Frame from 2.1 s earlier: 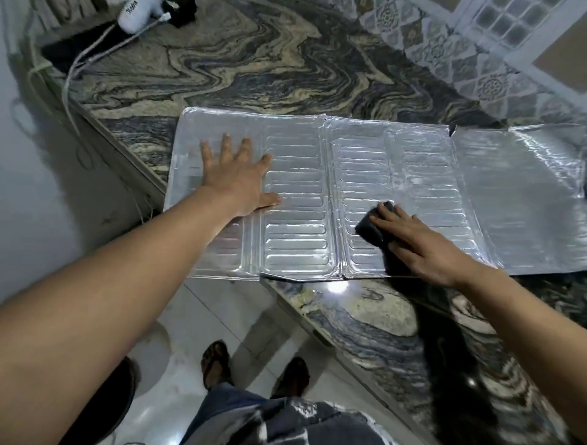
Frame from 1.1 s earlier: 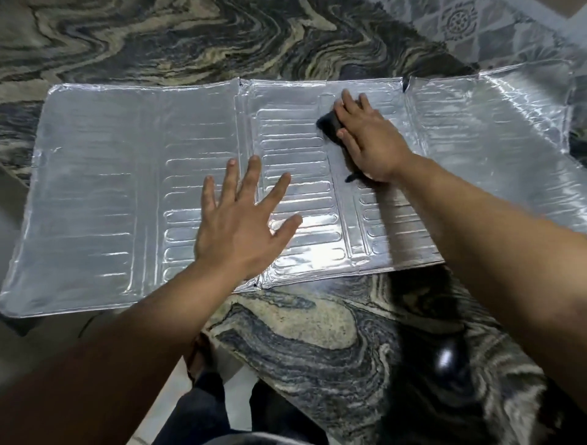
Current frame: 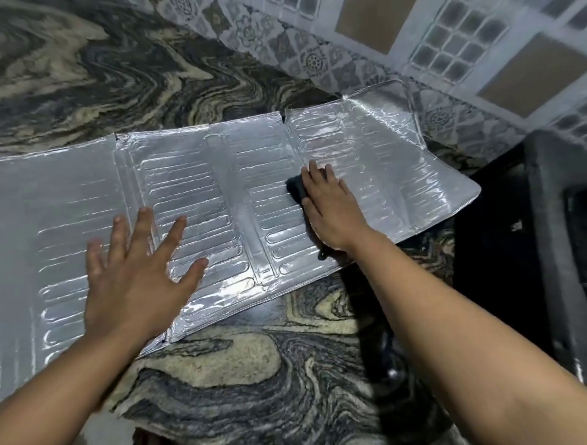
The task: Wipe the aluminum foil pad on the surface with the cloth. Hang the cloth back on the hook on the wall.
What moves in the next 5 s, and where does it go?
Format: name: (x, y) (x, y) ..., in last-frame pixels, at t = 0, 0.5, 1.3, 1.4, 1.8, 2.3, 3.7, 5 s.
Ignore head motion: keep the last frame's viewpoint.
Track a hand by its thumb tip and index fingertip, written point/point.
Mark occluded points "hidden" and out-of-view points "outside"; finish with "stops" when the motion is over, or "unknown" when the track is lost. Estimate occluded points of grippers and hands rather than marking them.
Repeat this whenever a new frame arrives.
dark cloth with loop: (297, 190) (385, 173) (297, 145) (302, 153) (337, 189) (193, 230) outside (537, 287)
left hand: (202, 258)/(178, 215) (201, 262)/(181, 219) (203, 256)/(179, 214) (203, 257)/(179, 214) (201, 260)/(179, 215) (172, 168)/(194, 192) (437, 355)/(446, 352) (443, 219)/(491, 192)
right hand: (307, 198)/(307, 168) (392, 176)/(402, 158) (303, 153)/(305, 133) (309, 162)/(311, 142) (338, 196)/(339, 171) (192, 194)/(217, 128) (428, 420)/(568, 281) outside/(555, 190)

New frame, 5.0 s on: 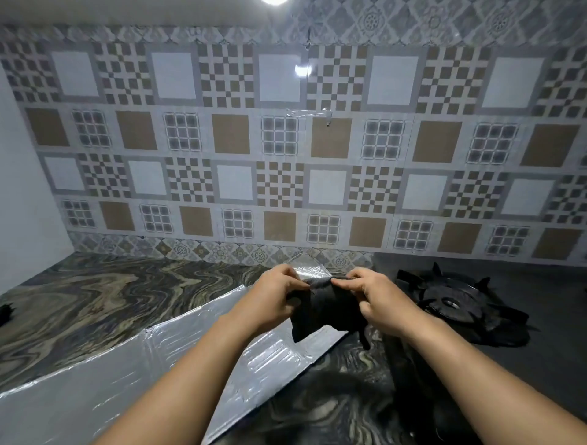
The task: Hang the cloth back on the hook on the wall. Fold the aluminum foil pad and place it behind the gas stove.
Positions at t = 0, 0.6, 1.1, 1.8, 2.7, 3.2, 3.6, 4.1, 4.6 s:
dark cloth with loop: (325, 307) (320, 249) (328, 170) (328, 139) (324, 143) stops
aluminum foil folding pad: (225, 353) (225, 353) (225, 353) (225, 353) (225, 353) (225, 353) (225, 353) (223, 354) (188, 314)
left hand: (297, 299)/(311, 284) (295, 232)/(309, 222) (308, 157)/(318, 144) (313, 133)/(320, 121) (260, 241)/(262, 230) (142, 356)/(143, 339) (53, 406)/(53, 390) (55, 386)/(58, 374) outside/(15, 328)
right hand: (366, 297)/(331, 277) (341, 237)/(329, 223) (340, 163)/(337, 143) (341, 136)/(336, 120) (300, 237)/(293, 219) (243, 312)/(233, 297) (239, 315)/(235, 302) (232, 304)/(221, 292) (207, 252)/(200, 249)

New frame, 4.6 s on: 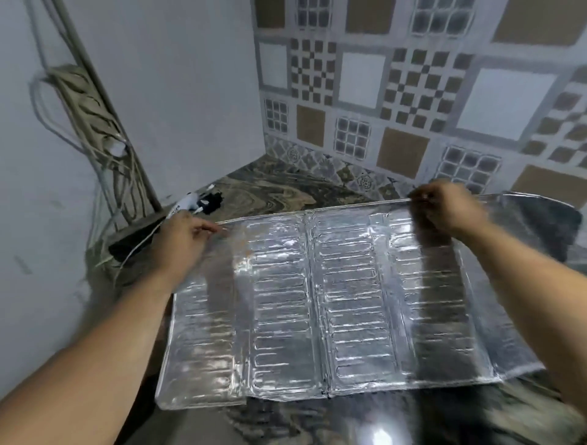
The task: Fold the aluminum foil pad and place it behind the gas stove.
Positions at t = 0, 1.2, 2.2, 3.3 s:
aluminum foil folding pad: (387, 294) (326, 171) (378, 164) outside
left hand: (209, 233)/(220, 229) (159, 136)/(166, 133) (251, 109)/(253, 104) outside
right hand: (418, 206)/(407, 197) (445, 153)/(441, 117) outside unknown

